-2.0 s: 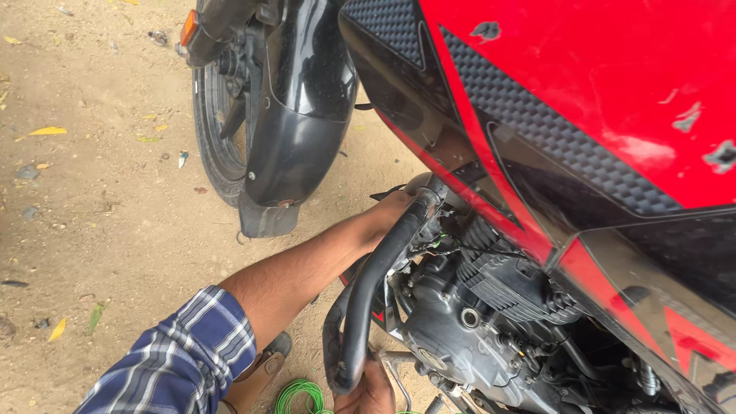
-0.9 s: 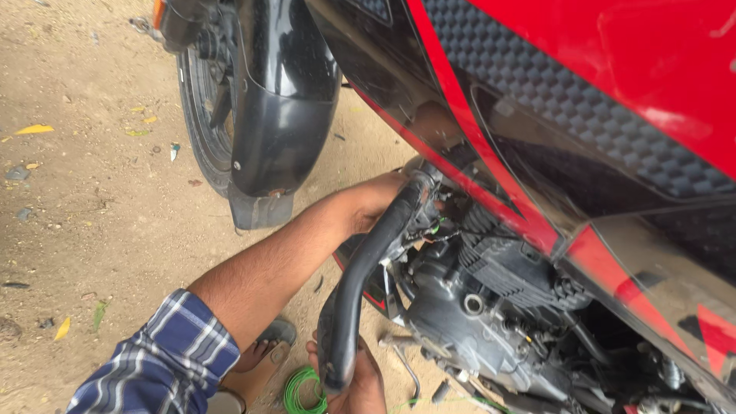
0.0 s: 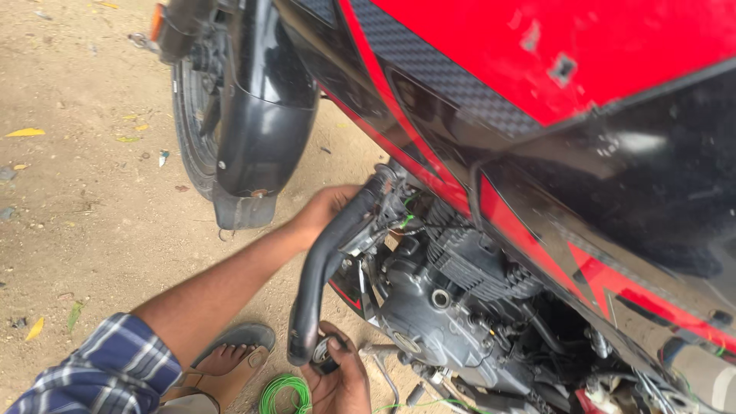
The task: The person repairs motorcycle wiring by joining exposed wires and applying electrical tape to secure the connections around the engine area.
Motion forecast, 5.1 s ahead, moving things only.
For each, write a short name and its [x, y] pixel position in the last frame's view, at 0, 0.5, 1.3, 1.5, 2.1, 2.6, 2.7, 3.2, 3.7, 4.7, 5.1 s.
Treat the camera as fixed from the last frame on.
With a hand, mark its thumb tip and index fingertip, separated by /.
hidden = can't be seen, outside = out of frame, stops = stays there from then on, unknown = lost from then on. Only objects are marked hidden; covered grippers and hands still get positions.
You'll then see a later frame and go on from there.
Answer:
black electrical tape roll: [325, 353] [316, 370] [385, 248] [387, 243] [382, 254] [381, 261] [380, 264] [376, 269] [359, 298] [313, 358] [322, 380]
left hand: [368, 219]/[379, 205] [368, 215]/[371, 209] [367, 154]/[379, 164] [382, 141]/[396, 153] [399, 155]/[409, 173] [385, 141]/[409, 183] [392, 156]/[409, 186] [400, 179]/[386, 202] [401, 173]/[390, 194] [388, 185]/[380, 204] [383, 183]/[377, 199]
right hand: [335, 340]/[324, 327] [329, 349]/[317, 336] [398, 235]/[412, 206] [400, 229]/[414, 199] [394, 238]/[415, 201] [387, 250]/[412, 203] [387, 251]/[410, 204] [387, 255]/[402, 220] [382, 285]/[368, 261] [339, 351]/[319, 346] [344, 362]/[333, 355]

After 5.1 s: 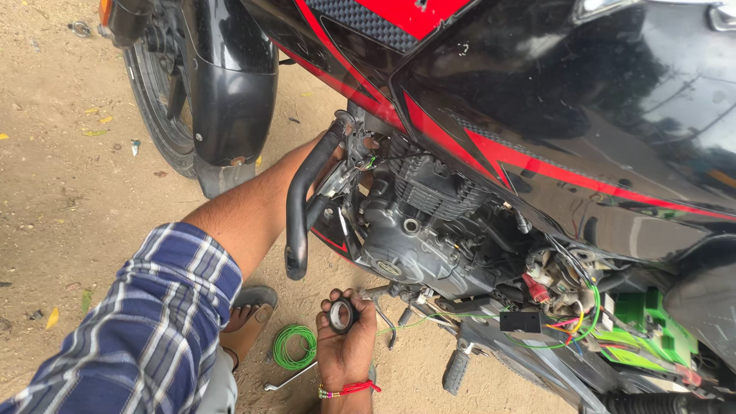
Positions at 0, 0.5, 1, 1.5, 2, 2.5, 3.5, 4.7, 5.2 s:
black electrical tape roll: [343, 315] [388, 319] [393, 383] [386, 372] [428, 265] [457, 191] [464, 197] [444, 205] hidden
left hand: [360, 140]/[359, 158] [262, 159]/[238, 153] [384, 394]/[394, 380] [374, 370]/[374, 355] [417, 195]/[420, 183] [431, 140]/[430, 138] [436, 138]/[437, 140] [428, 139]/[427, 135] [439, 147]/[438, 141]
right hand: [357, 298]/[347, 294] [391, 340]/[412, 282] [365, 379]/[418, 332] [365, 366]/[394, 314] [430, 263]/[428, 252] [455, 166]/[461, 165] [461, 173]/[466, 166] [439, 179]/[448, 173] [444, 182]/[444, 179]

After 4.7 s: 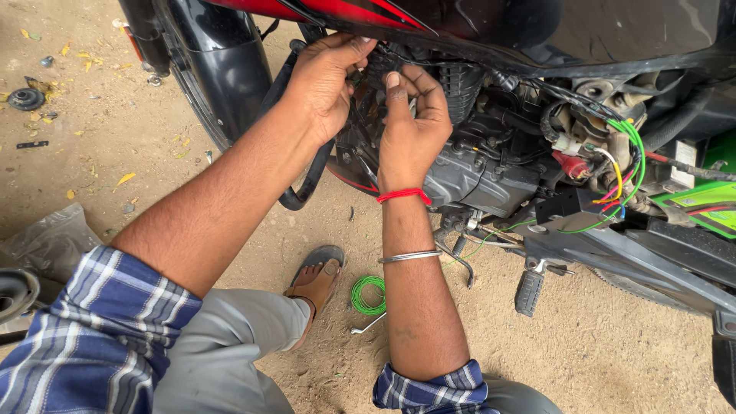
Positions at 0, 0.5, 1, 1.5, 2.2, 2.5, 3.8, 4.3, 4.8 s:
black electrical tape roll: [411, 106] hidden hidden hidden [375, 138] [367, 173] [306, 195] [355, 145] hidden
left hand: [370, 40]/[371, 39] [372, 39]/[374, 36] [377, 41]/[379, 37] [376, 36]/[383, 35] [368, 72]/[356, 60] [365, 216]/[368, 149] [289, 176]/[271, 161] [273, 90]/[285, 93] unknown
right hand: [392, 78]/[405, 69] [397, 78]/[394, 74] [400, 59]/[393, 69] [399, 57]/[400, 49] [441, 85]/[398, 92] [448, 118]/[387, 114] [303, 194]/[300, 170] [357, 143]/[351, 139] [350, 132]/[364, 121]

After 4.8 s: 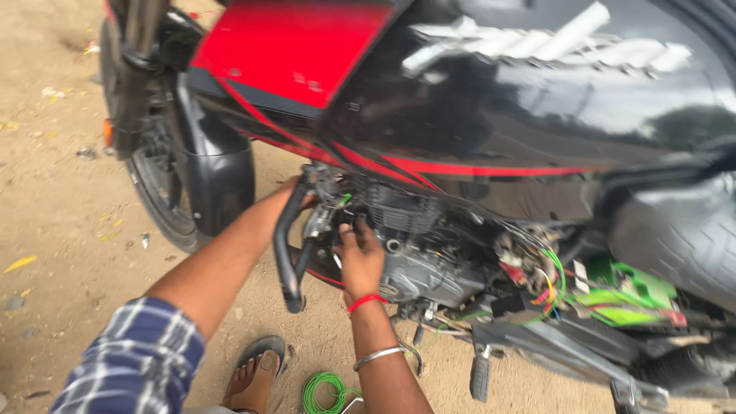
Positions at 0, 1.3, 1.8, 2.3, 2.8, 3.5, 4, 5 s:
right hand: [345, 228]/[353, 217] [343, 210]/[346, 210] [350, 205]/[353, 200] [347, 203]/[346, 207] [345, 202]/[351, 200] [350, 200]/[354, 200] [348, 199]/[348, 207] [347, 206]/[356, 201]

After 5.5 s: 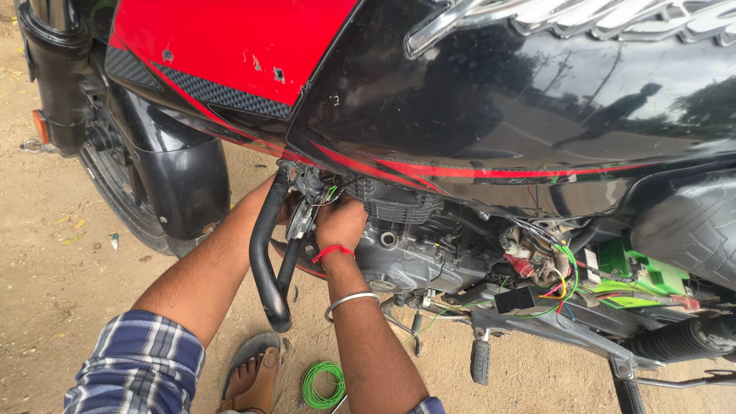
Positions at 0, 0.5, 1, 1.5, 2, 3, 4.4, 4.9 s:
right hand: [328, 194]/[332, 200] [330, 206]/[334, 210] [330, 201]/[340, 200] [337, 196]/[340, 193] [335, 198]/[340, 192] [339, 194]/[344, 188] [334, 200]/[339, 199] [335, 201]/[339, 201]

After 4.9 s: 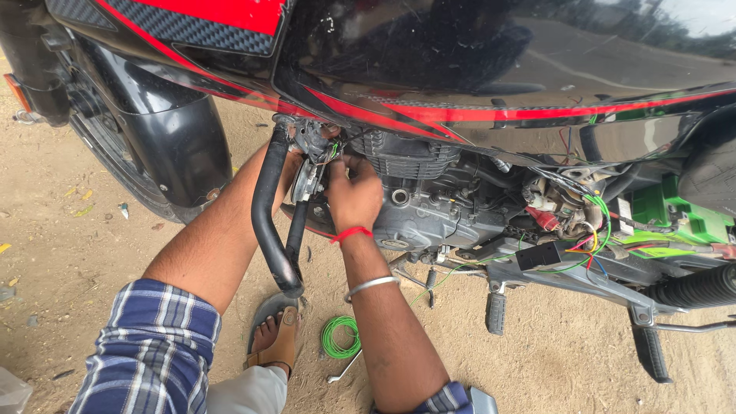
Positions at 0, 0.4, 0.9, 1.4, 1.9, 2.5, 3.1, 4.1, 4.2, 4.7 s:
black electrical tape roll: hidden hidden hidden hidden hidden [369, 311] [346, 211] [339, 188] stops
right hand: [336, 163]/[340, 164] [339, 158]/[347, 169] [343, 166]/[345, 173] [342, 150]/[336, 175] [345, 156]/[345, 169] [353, 304]/[352, 310] [369, 177]/[345, 170] [347, 150]/[342, 158] [350, 151]/[346, 162] [342, 150]/[335, 153]

